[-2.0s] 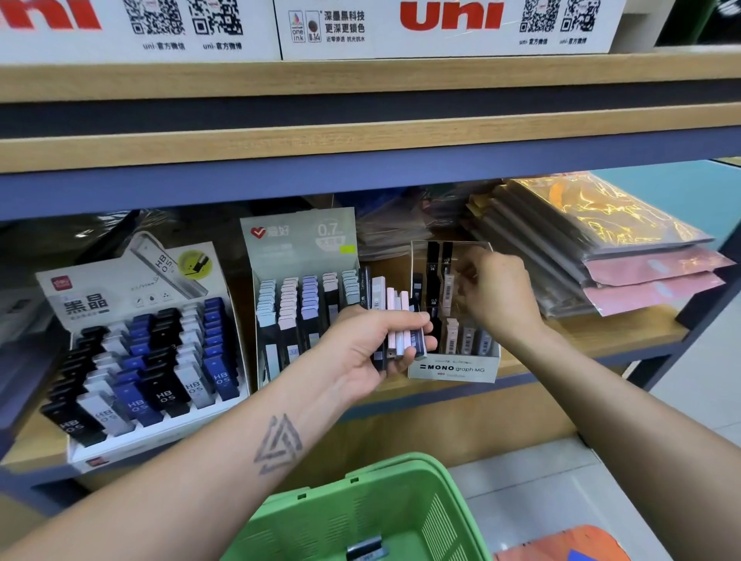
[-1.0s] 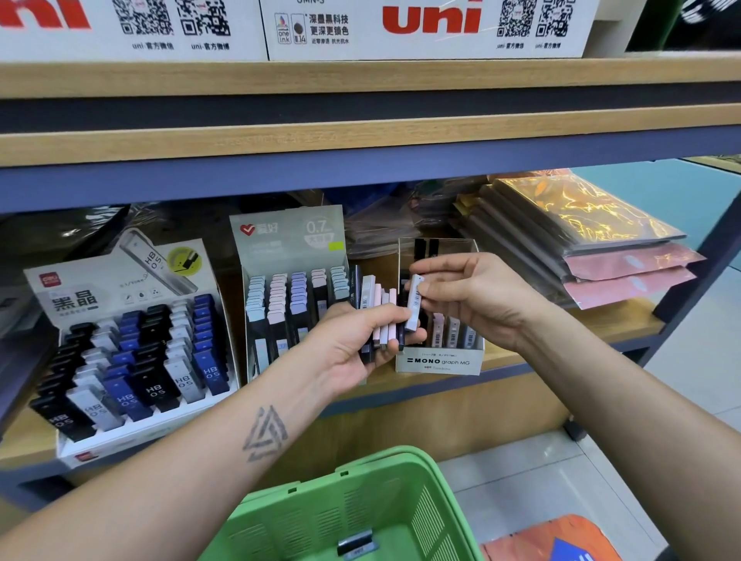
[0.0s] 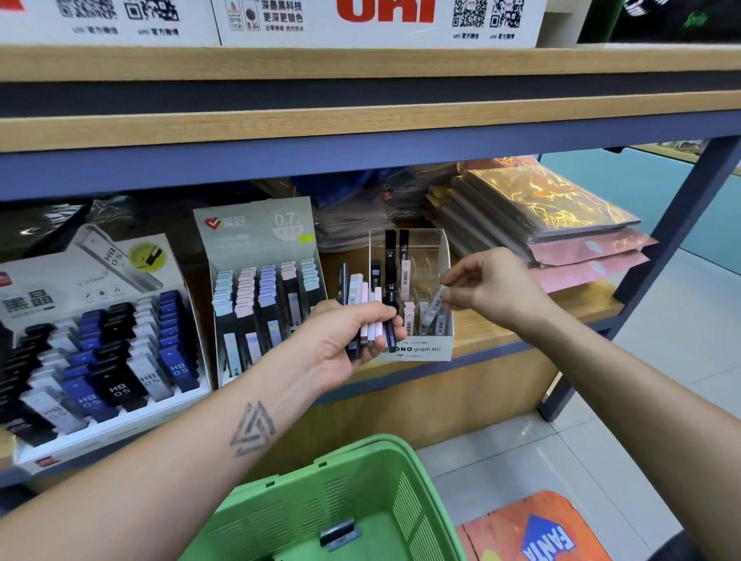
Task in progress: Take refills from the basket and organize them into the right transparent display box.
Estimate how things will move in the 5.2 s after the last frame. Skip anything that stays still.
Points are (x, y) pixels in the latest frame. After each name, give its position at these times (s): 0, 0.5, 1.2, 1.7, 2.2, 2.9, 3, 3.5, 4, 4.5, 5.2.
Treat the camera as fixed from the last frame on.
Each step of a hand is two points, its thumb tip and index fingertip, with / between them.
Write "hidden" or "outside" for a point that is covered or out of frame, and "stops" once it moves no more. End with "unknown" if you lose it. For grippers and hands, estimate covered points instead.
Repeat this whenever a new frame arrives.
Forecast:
bunch of lead refill cases: (364, 308) (359, 306) (358, 307) (357, 310) (342, 297) (343, 289) (343, 288) (339, 290) (330, 290) (329, 292) (355, 294)
pale blue refill case: (434, 305) (433, 320) stops
black refill case with blue label: (389, 331) (385, 329) (388, 323) (393, 305) (413, 249) (403, 245) (403, 244) (402, 245) hidden hidden (401, 244)
white refill case: hidden hidden hidden hidden hidden hidden hidden hidden (361, 302) (364, 283) (412, 271)
left hand: (397, 316)/(395, 318) (393, 314)/(391, 316) (389, 317)/(383, 309) (391, 324)/(394, 322) (377, 305)/(373, 301) (374, 295)/(372, 292) (376, 296)/(373, 293) (368, 295)/(368, 288) (363, 298)/(368, 289) (361, 302)/(362, 297) (389, 308)/(382, 303)
right hand: (444, 294)/(447, 289) (435, 314)/(429, 318) (390, 338)/(386, 299) (403, 294)/(402, 281) (428, 236)/(434, 223) (413, 229)/(410, 219) (413, 229)/(410, 219) (416, 232)/(402, 222) (363, 286)/(356, 280) (377, 274)/(366, 257) (414, 261)/(415, 251)

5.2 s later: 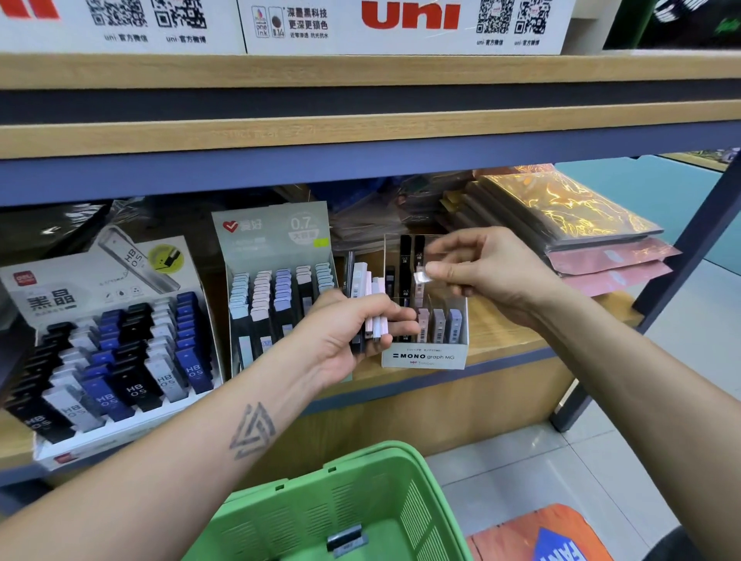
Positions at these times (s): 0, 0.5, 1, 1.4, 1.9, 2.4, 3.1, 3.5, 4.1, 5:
white refill case: (424, 276) (453, 285) (432, 283) (427, 286) hidden hidden (428, 284) hidden hidden hidden
white refill case: hidden hidden hidden (386, 302) (390, 308) (393, 290) (445, 270) (430, 284) hidden hidden
pink refill case: hidden hidden hidden hidden hidden hidden hidden hidden (390, 317) (403, 305)
right hand: (426, 267)/(426, 257) (464, 270)/(462, 257) (437, 269)/(432, 260) (445, 270)/(435, 271) (395, 288)/(390, 289) (415, 286)/(405, 268) (451, 257)/(451, 249) (440, 275)/(435, 270) (395, 294)/(391, 286) (397, 320)/(389, 302)

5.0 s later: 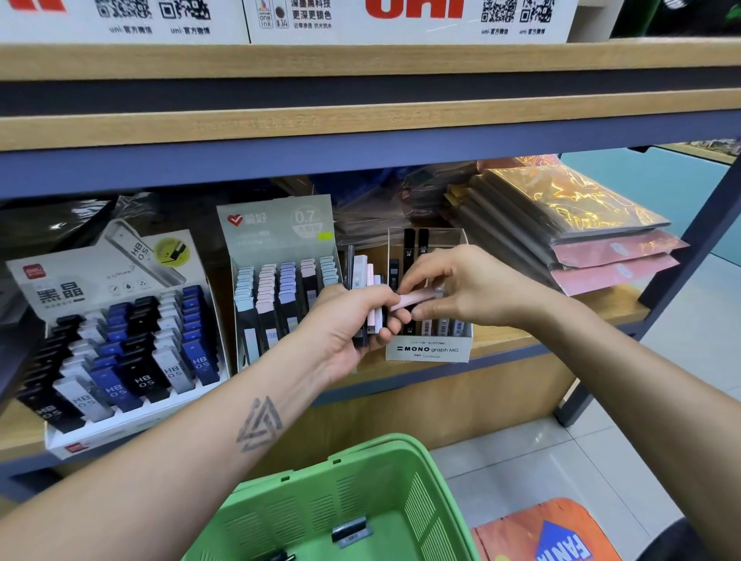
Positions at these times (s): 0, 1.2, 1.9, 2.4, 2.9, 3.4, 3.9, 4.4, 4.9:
bunch of lead refill cases: (365, 291) (359, 287) (365, 297) (351, 289) (348, 289) (363, 290) stops
pink refill case: (415, 298) (427, 284) hidden hidden hidden hidden (424, 277) stops
black refill case with blue label: hidden hidden (396, 305) (410, 290) (413, 265) (403, 277) (443, 234) (433, 238) (422, 242)
left hand: (398, 307)/(403, 309) (397, 290)/(391, 289) (396, 318)/(403, 304) (389, 301)/(388, 298) (390, 295)/(387, 291) (399, 307)/(398, 301) (402, 307)/(397, 306) (401, 303)/(400, 302) (397, 300)/(402, 298)
right hand: (408, 313)/(400, 295) (446, 268)/(438, 276) (406, 289)/(399, 278) (429, 313)/(411, 284) (412, 277)/(408, 263) (416, 260)/(408, 253) (455, 225)/(459, 212) (441, 222)/(440, 210) (440, 236)/(424, 220)

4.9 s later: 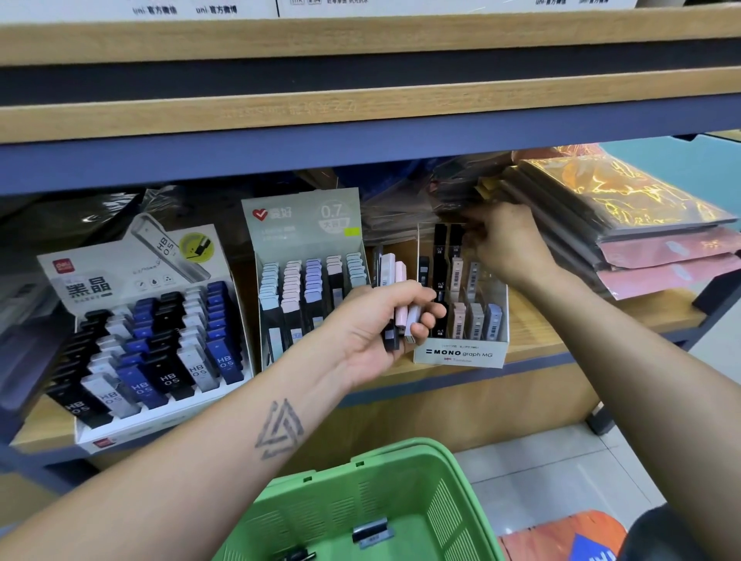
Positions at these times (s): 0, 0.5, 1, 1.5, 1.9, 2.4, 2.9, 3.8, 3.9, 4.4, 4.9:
bunch of lead refill cases: (395, 291) (387, 295) (389, 299) (391, 294) (407, 298) (410, 299) (408, 302) (388, 289) (391, 289) stops
white refill case: hidden (414, 313) (432, 286) (482, 240) (485, 260) (474, 280) hidden hidden hidden (480, 281) (480, 281)
pink refill case: hidden hidden hidden hidden hidden (429, 297) (430, 308) (438, 298) (437, 300) (490, 241) (460, 277)
left hand: (432, 303)/(436, 300) (424, 304)/(427, 296) (429, 313)/(430, 308) (429, 300)/(430, 300) (450, 305)/(446, 309) (450, 309)/(446, 310) (445, 312)/(451, 307) (430, 304)/(429, 303) stops
right hand: (475, 233)/(458, 215) (426, 301)/(411, 291) (449, 287)/(435, 265) (500, 232)/(498, 217) (494, 247)/(493, 235) (486, 269)/(480, 259) (433, 282)/(429, 281) (449, 310)/(438, 294) (440, 315)/(430, 299) (485, 228)/(486, 219) (465, 261)/(463, 259)

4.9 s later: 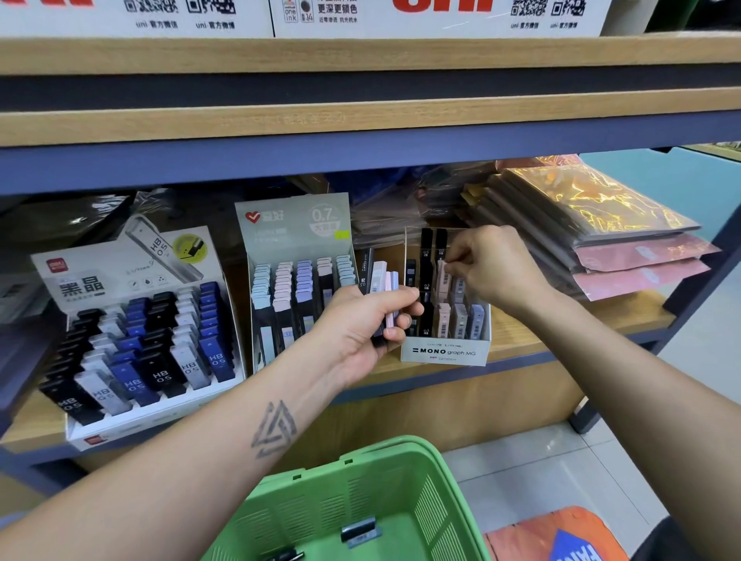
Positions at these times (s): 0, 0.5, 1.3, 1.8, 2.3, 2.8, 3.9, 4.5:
pale blue refill case: hidden hidden (422, 290) (426, 279) (478, 268) (476, 281) hidden hidden
left hand: (418, 300)/(413, 301) (417, 309)/(422, 303) (408, 309)/(415, 307) (409, 303)/(415, 299) (424, 304)/(422, 303) (429, 307)/(426, 309) (416, 315)/(429, 313) (419, 313)/(418, 303)
right hand: (448, 263)/(446, 261) (450, 259)/(445, 258) (439, 278)/(430, 267) (441, 276)/(436, 262) (493, 255)/(493, 244) (478, 269)/(474, 263) (436, 282)/(431, 272) (438, 280)/(432, 269)

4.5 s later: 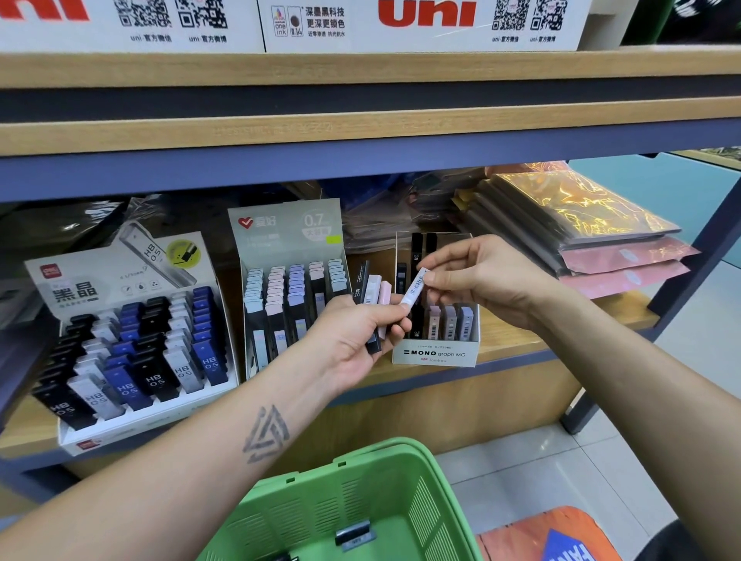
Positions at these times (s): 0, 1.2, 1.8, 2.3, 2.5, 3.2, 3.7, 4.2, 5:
pale lavender refill case: (413, 289) (465, 280) stops
pink refill case: (384, 301) (394, 316) (412, 298) (440, 263) (440, 267) (436, 282) stops
white refill case: hidden hidden (392, 303) (382, 293) (385, 292) (391, 292) (391, 291) (407, 290) (474, 232)
left hand: (409, 315)/(409, 305) (407, 322)/(421, 314) (409, 304)/(418, 309) (400, 301)/(399, 302) (401, 302)/(401, 302) (405, 304)/(407, 303) (408, 306)/(411, 303) (402, 305)/(407, 310) (419, 305)/(420, 312)
right hand: (428, 283)/(422, 272) (465, 266)/(451, 262) (426, 281)/(418, 271) (456, 249)/(455, 241) (453, 251)/(452, 243) (444, 262)/(437, 259) (434, 262)/(424, 258) (420, 276)/(416, 271) (490, 218)/(490, 206)

